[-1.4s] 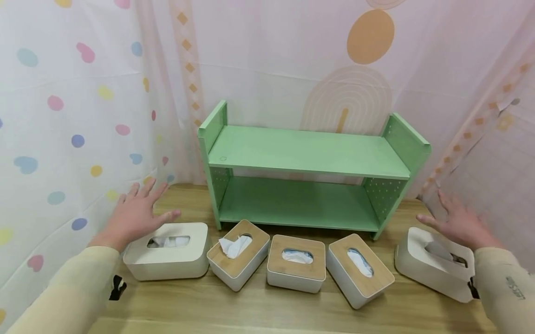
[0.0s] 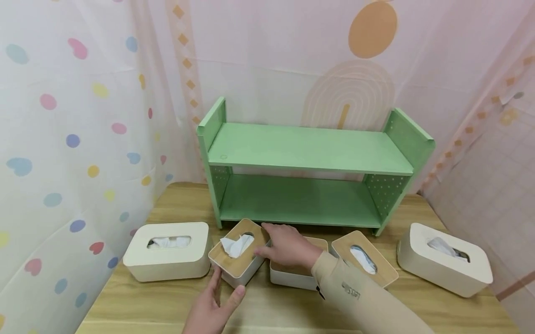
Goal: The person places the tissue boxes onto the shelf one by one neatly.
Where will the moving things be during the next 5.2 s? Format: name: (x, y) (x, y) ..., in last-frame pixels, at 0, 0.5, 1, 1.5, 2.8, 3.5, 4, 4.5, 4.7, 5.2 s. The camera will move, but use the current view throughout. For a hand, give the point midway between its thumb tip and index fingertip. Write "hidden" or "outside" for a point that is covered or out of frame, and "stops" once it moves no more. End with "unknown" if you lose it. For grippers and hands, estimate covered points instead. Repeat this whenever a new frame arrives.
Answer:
white tissue box with wooden lid: (240, 252) (239, 251) (238, 244) (239, 227) (250, 202) (250, 201) (250, 197) stops
left hand: (217, 271) (219, 268) (216, 262) (214, 243) (221, 202) (220, 219) (220, 214) (219, 211) (219, 211) (230, 225)
right hand: (246, 236) (241, 237) (240, 232) (244, 222) (259, 208) (260, 219) (256, 214) (254, 212) (254, 212) (289, 226)

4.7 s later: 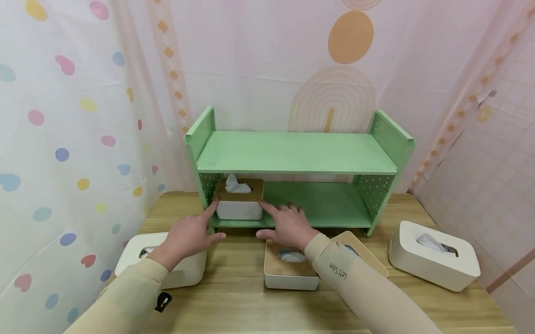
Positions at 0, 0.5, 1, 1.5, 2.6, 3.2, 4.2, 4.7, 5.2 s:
white tissue box with wooden lid: (291, 263) (291, 263) (291, 263) (293, 263) (299, 220) (300, 217) (299, 215) (299, 208) (294, 201)
left hand: (211, 217) (222, 231) (260, 251) (265, 252) (270, 211) (269, 213) stops
right hand: (246, 216) (280, 229) (302, 249) (299, 251) (306, 211) (308, 212) (310, 229) (308, 227) (302, 220)

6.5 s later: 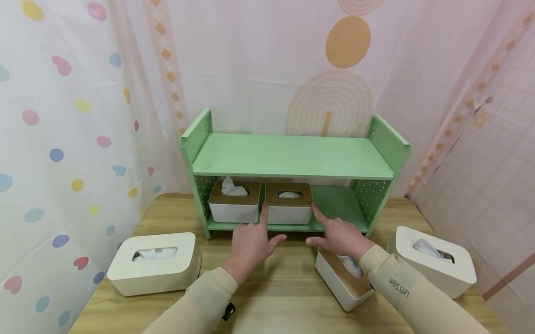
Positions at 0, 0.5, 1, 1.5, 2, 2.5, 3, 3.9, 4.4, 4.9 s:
white tissue box with wooden lid: (347, 274) (347, 274) (347, 274) (349, 272) (329, 259) (324, 259) (325, 258) (340, 242) (348, 232) (346, 220)
left hand: (263, 218) (263, 218) (277, 239) (307, 254) (293, 259) (287, 249) (287, 250) (301, 236) (311, 225) (313, 220)
right hand: (296, 222) (299, 220) (339, 228) (353, 254) (338, 247) (335, 254) (335, 252) (350, 240) (357, 228) (355, 220)

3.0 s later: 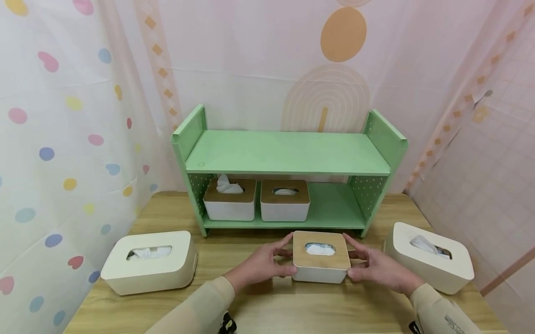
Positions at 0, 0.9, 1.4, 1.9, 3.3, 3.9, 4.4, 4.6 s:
white tissue box with wooden lid: (320, 256) (335, 240) (344, 229) (342, 218) (337, 200) stops
left hand: (283, 248) (297, 233) (307, 222) (309, 217) (312, 215) (320, 222) (296, 239) (249, 242)
right hand: (332, 249) (346, 237) (354, 225) (352, 217) (343, 219) (344, 218) (344, 228) (320, 242)

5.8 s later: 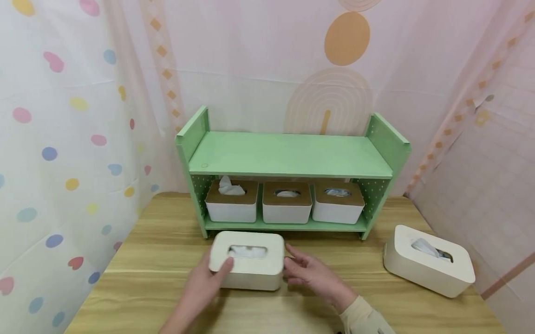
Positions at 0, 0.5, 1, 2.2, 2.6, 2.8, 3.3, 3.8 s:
large cream tissue box: (247, 260) (273, 255) stops
left hand: (211, 248) (235, 248) (234, 246) (234, 249) (234, 251) stops
right hand: (275, 250) (293, 245) (292, 245) (292, 248) stops

